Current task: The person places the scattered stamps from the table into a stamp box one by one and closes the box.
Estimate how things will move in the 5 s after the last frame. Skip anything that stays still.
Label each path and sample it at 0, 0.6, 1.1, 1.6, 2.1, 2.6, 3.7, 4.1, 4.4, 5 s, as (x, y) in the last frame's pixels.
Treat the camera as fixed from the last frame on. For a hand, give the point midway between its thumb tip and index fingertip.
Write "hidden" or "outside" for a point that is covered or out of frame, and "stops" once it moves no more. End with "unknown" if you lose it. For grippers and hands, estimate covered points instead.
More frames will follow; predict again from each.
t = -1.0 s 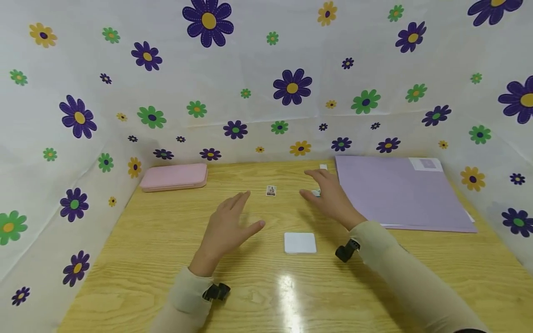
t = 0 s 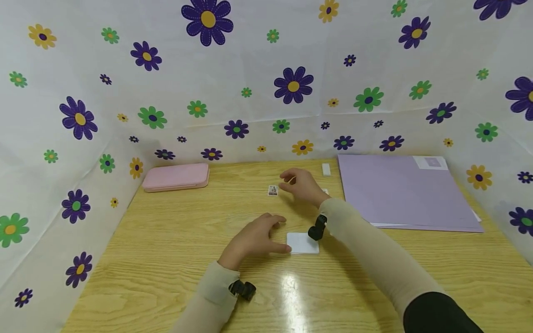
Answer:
brown picture stamp: (273, 190) (272, 190) (273, 189) (276, 188) (281, 189) (288, 197) (293, 238) stops
right hand: (281, 181) (276, 186) (278, 186) (281, 186) (288, 187) (295, 194) (297, 230) (296, 234) stops

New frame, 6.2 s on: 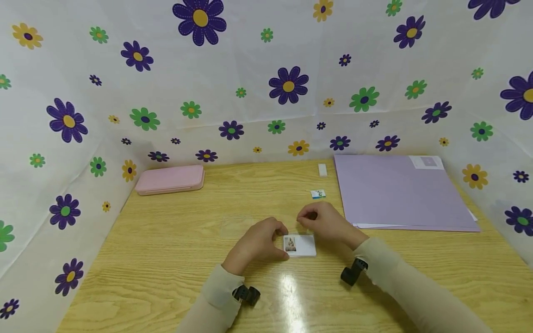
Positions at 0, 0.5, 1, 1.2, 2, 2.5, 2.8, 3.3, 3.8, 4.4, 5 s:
white stamp with blue-green stripe: (318, 193) (318, 193) (318, 193) (318, 193) (316, 194) (316, 194) (317, 192) (315, 195) (313, 203) (309, 223) (306, 239)
right hand: (299, 219) (309, 200) (321, 190) (321, 190) (320, 191) (321, 191) (322, 190) (319, 194) (317, 200) (312, 219) (307, 233)

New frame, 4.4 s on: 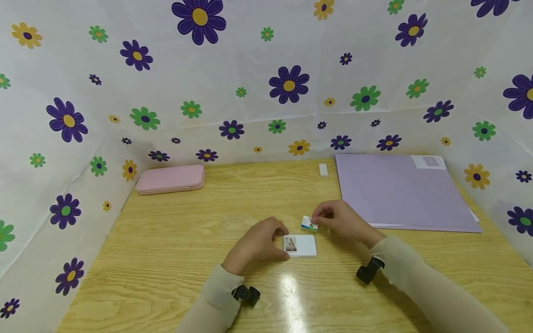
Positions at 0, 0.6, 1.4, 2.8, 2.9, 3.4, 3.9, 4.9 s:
white stamp with blue-green stripe: (310, 223) (306, 239) (305, 244) stops
left hand: (290, 243) (289, 244) (290, 243) (286, 233) (284, 230) (273, 220) (250, 214) (229, 223)
right hand: (312, 219) (308, 233) (305, 238) (297, 223) (295, 221) (279, 213) (268, 210) (251, 221)

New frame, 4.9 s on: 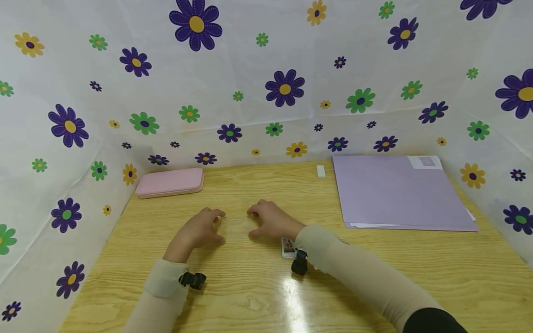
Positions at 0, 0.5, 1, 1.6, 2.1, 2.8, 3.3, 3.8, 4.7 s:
clear plastic box lid: (236, 228) (236, 228) (237, 229) (245, 228) (258, 231) (279, 234) (293, 238) (297, 243) (298, 246)
left hand: (228, 225) (227, 227) (227, 229) (237, 227) (247, 230) (266, 232) (280, 235) (284, 240) (287, 245)
right hand: (250, 223) (248, 227) (250, 226) (260, 224) (272, 226) (292, 230) (305, 235) (309, 240) (310, 243)

